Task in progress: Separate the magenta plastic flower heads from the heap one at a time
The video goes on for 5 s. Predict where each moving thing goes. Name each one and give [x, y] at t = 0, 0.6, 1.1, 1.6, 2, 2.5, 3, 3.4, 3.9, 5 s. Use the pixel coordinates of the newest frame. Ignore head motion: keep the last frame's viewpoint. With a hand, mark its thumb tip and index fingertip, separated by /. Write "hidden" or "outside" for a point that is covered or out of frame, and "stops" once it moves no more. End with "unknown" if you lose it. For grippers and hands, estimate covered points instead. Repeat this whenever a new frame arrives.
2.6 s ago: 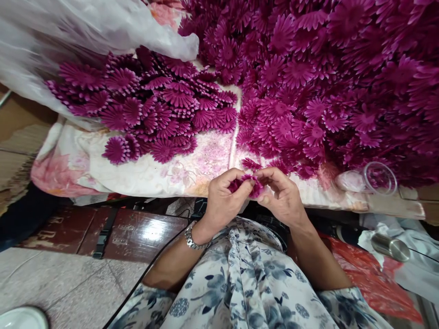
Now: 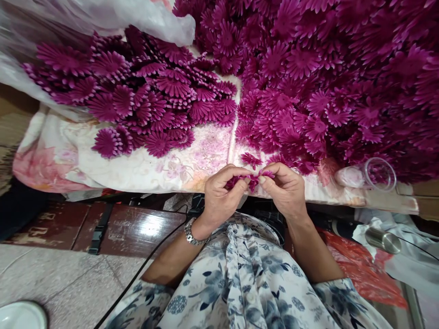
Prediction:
small magenta flower head stack: [248, 182] [234, 174] [247, 174] [241, 164] [248, 165] [268, 169] [267, 173] [245, 172] [244, 173] [252, 178]
left hand: [248, 178]/[253, 177] [235, 170]/[234, 171] [241, 171]/[247, 170] [243, 164]/[247, 148] [243, 161]/[245, 147] [229, 154]/[228, 138] [244, 157]/[247, 144] [235, 175]/[241, 179] [233, 179]/[233, 187] [241, 182]/[242, 188]
right hand: [258, 177]/[261, 178] [273, 170]/[274, 169] [272, 167]/[270, 164] [286, 166]/[283, 163] [262, 174]/[257, 172] [277, 172]/[274, 168] [275, 174]/[272, 170] [254, 176]/[250, 158] [243, 178]/[238, 168] [253, 179]/[248, 174]

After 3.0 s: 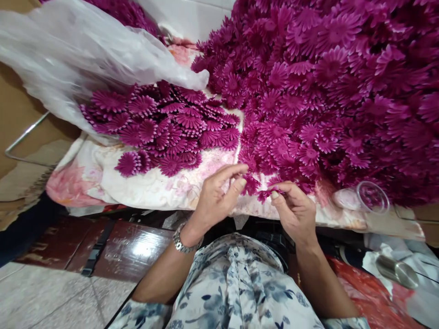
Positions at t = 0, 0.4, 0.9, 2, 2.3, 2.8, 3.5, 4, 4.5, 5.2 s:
small magenta flower head stack: [266, 194] [246, 192] [245, 193] [252, 198] [252, 199] [253, 201] [252, 202] [244, 192] [241, 196] [242, 185]
left hand: [245, 179]/[248, 168] [237, 195]/[242, 199] [235, 198]/[235, 206] [243, 201]/[244, 207] [245, 202]/[249, 208] [244, 199]/[246, 204] [243, 199]/[248, 198] [234, 200]/[240, 199] [230, 201]/[237, 199] [228, 197]/[232, 196]
right hand: [273, 194]/[271, 191] [254, 196]/[250, 180] [244, 198]/[240, 189] [253, 199]/[249, 194] [252, 199]/[251, 198] [256, 197]/[256, 201] [255, 199]/[257, 206] [251, 200]/[244, 198] [253, 201]/[240, 199] [280, 188]/[269, 179]

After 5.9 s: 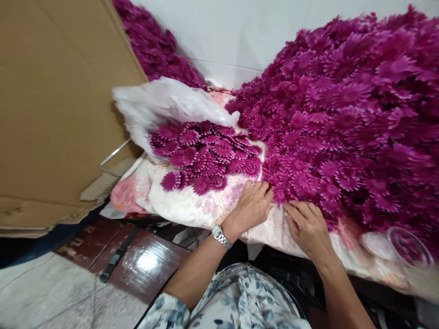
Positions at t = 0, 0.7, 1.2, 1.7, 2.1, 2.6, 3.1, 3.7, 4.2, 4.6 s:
thick magenta flower head stack: [171, 181] [171, 181] [171, 181] [171, 181] [196, 183] [207, 191] [278, 221] [289, 209] hidden hidden
left hand: [272, 203]/[271, 197] [209, 197]/[212, 193] [173, 183]/[173, 171] [227, 197]/[221, 175] [212, 188]/[213, 173] [218, 192]/[221, 190] [272, 200]/[283, 206] [281, 195]/[287, 188] [269, 188]/[279, 170] [259, 174]/[270, 157]
right hand: [289, 214]/[284, 206] [273, 224]/[267, 220] [269, 224]/[262, 220] [278, 230]/[270, 224] [284, 233]/[277, 227] [286, 236]/[279, 229] [284, 229]/[279, 219] [300, 199]/[295, 174] [279, 191]/[268, 159] [274, 181]/[268, 153]

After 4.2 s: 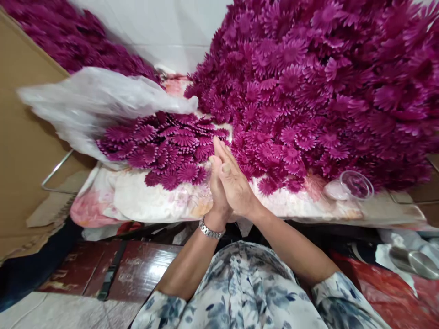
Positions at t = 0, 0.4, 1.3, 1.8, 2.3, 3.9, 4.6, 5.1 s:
thick magenta flower head stack: hidden hidden hidden hidden hidden hidden [246, 178] [241, 166]
left hand: [223, 163]/[235, 143] [207, 149]/[219, 131] unknown
right hand: [223, 161]/[216, 133] [220, 153]/[214, 127] [229, 133]/[228, 111] [224, 135]/[221, 106] [220, 141]/[217, 110] [219, 173]/[212, 136] [253, 162]/[242, 154] [257, 168]/[256, 159]

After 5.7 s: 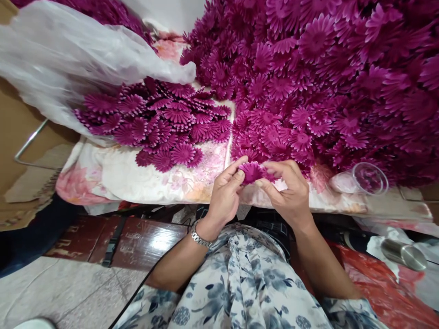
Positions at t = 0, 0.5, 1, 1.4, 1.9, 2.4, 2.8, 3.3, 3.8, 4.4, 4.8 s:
thick magenta flower head stack: [250, 172] [249, 183] [244, 182] [248, 185] [241, 183] [240, 179] [242, 183] [241, 182] [237, 183] [240, 182] [236, 177]
left hand: [249, 170]/[249, 158] [254, 188]/[252, 169] [247, 182]/[244, 167] [250, 184]/[248, 169] [247, 182]/[246, 169] [240, 178]/[237, 163] [245, 183]/[244, 168] [240, 182]/[237, 168] [238, 181]/[238, 170] [241, 183]/[242, 171] [232, 175]/[232, 162]
right hand: [257, 180]/[260, 165] [256, 186]/[255, 189] [263, 177]/[264, 168] [260, 174]/[258, 181] [245, 184]/[246, 187] [254, 171]/[254, 162] [248, 179]/[247, 183] [265, 162]/[269, 148] [242, 187]/[244, 183] [245, 183]/[248, 185] [265, 143]/[265, 136]

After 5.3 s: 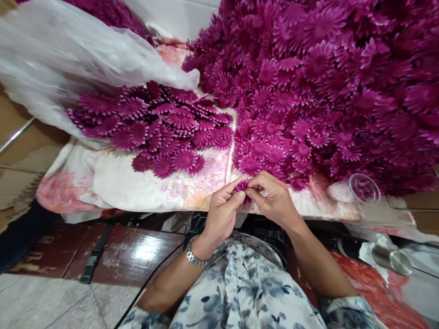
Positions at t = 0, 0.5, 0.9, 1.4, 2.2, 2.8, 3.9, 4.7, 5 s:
thick magenta flower head stack: [243, 189] [238, 186] [237, 188] [239, 190] [242, 188] [241, 187] [240, 190] [233, 189] [242, 191]
magenta plastic flower head: hidden hidden [253, 164] [268, 152] stops
left hand: [249, 190]/[247, 176] [240, 186]/[239, 173] [235, 184]/[234, 172] [241, 186]/[241, 176] [244, 188]/[243, 174] [243, 186]/[242, 172] [241, 186]/[239, 175] [237, 185]/[236, 174] [244, 192]/[246, 177]
right hand: [248, 189]/[249, 192] [242, 188]/[245, 188] [266, 165]/[265, 167] [244, 187]/[244, 192] [249, 185]/[250, 192] [247, 187]/[244, 191] [332, 193]/[339, 196] [247, 193]/[245, 192] [249, 190]/[248, 194]

